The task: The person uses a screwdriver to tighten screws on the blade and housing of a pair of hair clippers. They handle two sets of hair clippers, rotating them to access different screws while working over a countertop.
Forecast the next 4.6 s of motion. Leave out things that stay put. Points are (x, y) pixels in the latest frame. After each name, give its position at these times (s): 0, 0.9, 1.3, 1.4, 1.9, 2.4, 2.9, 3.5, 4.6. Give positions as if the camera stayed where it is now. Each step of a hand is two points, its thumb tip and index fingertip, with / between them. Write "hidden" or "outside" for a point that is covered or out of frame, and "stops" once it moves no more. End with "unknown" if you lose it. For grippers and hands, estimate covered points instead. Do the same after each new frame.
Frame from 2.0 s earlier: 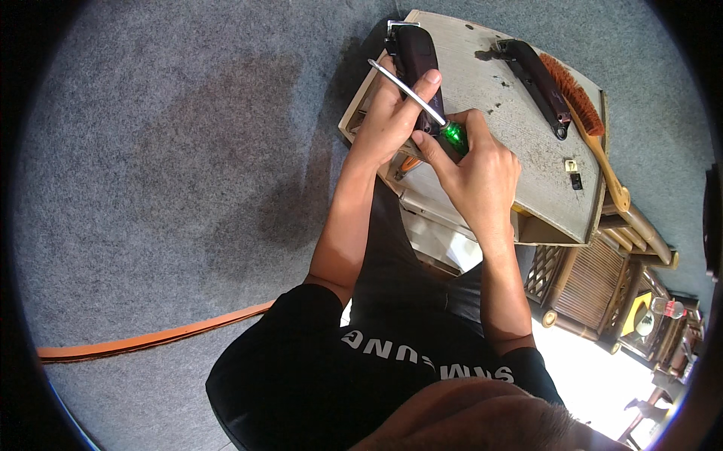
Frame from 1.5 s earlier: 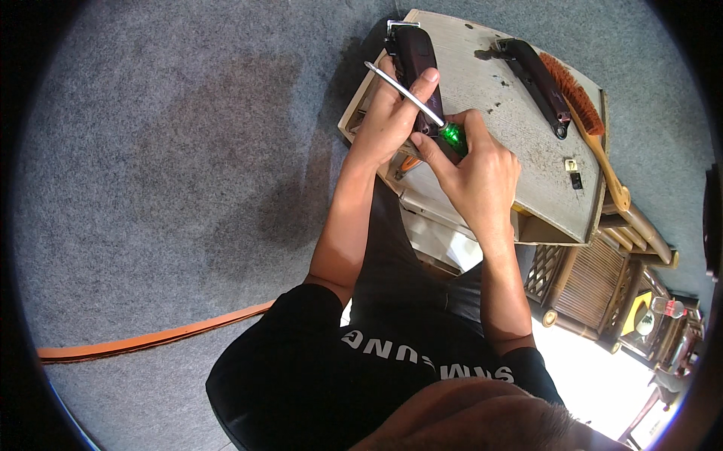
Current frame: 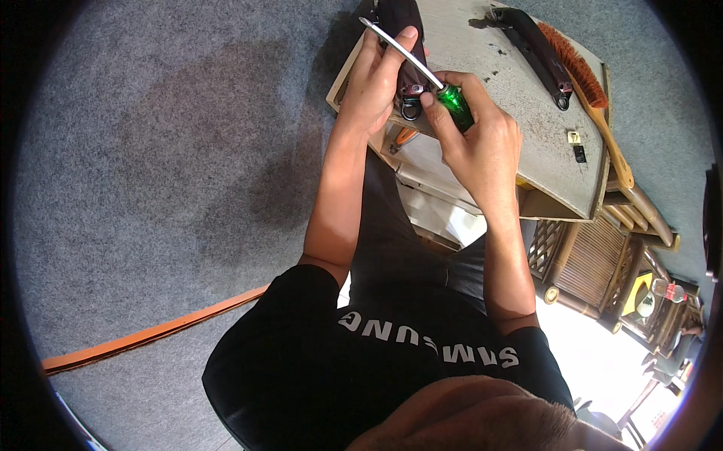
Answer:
green-handled screwdriver: (444, 89) (439, 87) (438, 85) (439, 87) (465, 79) (459, 79) (474, 79) (566, 110) (510, 68)
left hand: (407, 33)/(410, 35) (414, 38)/(411, 30) (410, 37)/(408, 34) (410, 37)/(410, 34) (397, 35)/(405, 34) (396, 31)/(415, 40) (386, 26)/(422, 46) (397, 20)/(428, 45) (406, 28)/(429, 50)
right hand: (430, 101)/(442, 85) (416, 93)/(450, 86) (416, 94)/(453, 91) (416, 95)/(453, 93) (432, 83)/(462, 73) (440, 88)/(458, 79) (456, 89)/(468, 83) (537, 86)/(525, 113) (502, 78)/(515, 78)

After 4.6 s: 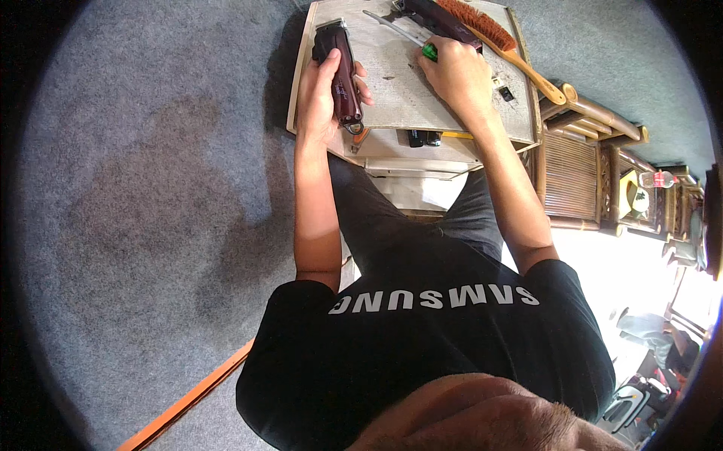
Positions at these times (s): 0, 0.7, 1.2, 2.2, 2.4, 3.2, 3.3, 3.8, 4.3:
maroon hair clipper: (341, 74) (367, 76) (378, 78) (370, 74) (365, 72) (375, 75) stops
green-handled screwdriver: (425, 47) (443, 58) (448, 58) (444, 53) (459, 66) (467, 89) (467, 89) (467, 89) (477, 84)
left hand: (329, 50)/(353, 60) (378, 77)/(374, 63) (390, 95)/(386, 68) (382, 87)/(379, 68) (377, 79)/(375, 64) (388, 88)/(382, 64) (389, 89)/(382, 62) (388, 90)/(381, 61) (394, 93)/(379, 52)
right hand: (421, 58)/(433, 53) (406, 55)/(403, 57) (411, 53)/(409, 56) (441, 61)/(444, 49) (455, 83)/(458, 65) (468, 107)/(464, 85) (468, 107)/(464, 84) (467, 107)/(463, 84) (480, 99)/(473, 76)

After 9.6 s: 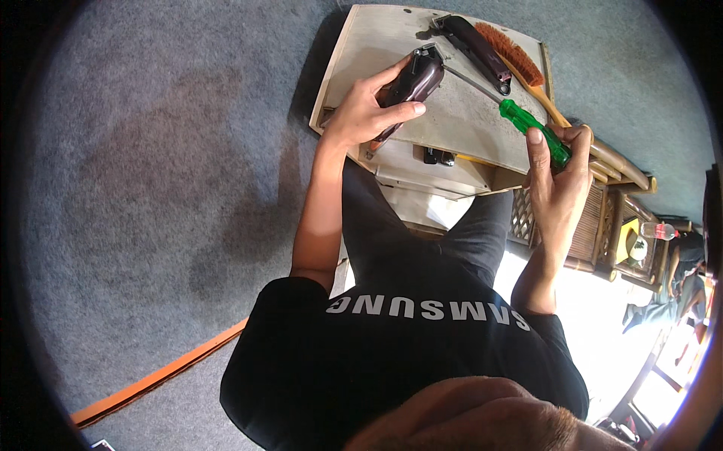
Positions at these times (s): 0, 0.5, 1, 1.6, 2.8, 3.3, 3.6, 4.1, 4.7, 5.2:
maroon hair clipper: (411, 90) (409, 88) (410, 91) (412, 92) (369, 81) stops
green-handled screwdriver: (504, 105) (505, 101) (504, 107) (508, 116) (440, 78) (444, 72) (453, 74) (441, 94) stops
left hand: (423, 113)/(414, 63) (422, 111)/(413, 62) (422, 114)/(416, 63) (424, 113)/(416, 62) (354, 54)/(380, 62) (351, 56)/(378, 63) (367, 66)/(374, 63) (369, 71)/(374, 67) stops
right hand: (526, 133)/(551, 135) (529, 132)/(555, 131) (522, 139)/(547, 131) (519, 132)/(535, 136) (436, 87)/(449, 85) (438, 86)/(453, 78) (445, 88)/(455, 82) (436, 108)/(447, 101) stops

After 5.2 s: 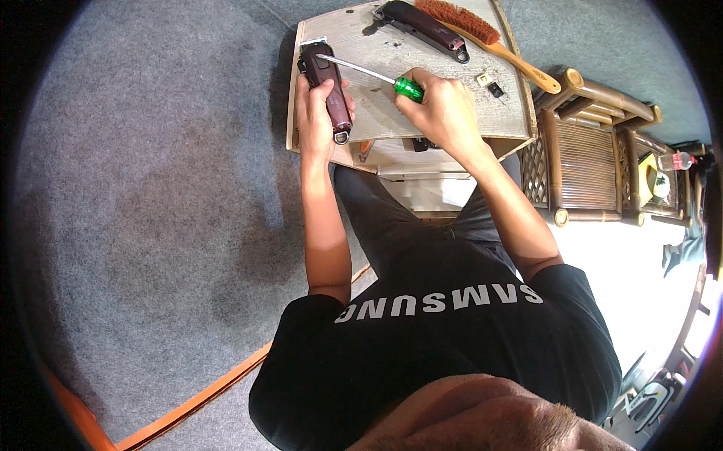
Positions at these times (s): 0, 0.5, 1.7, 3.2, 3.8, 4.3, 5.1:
green-handled screwdriver: (399, 83) hidden hidden (376, 84) (366, 90) (366, 94) (365, 99)
left hand: (327, 82)/(331, 77) (328, 82)/(332, 77) (328, 83)/(332, 77) (324, 71)/(315, 62) (326, 73)/(329, 63) stops

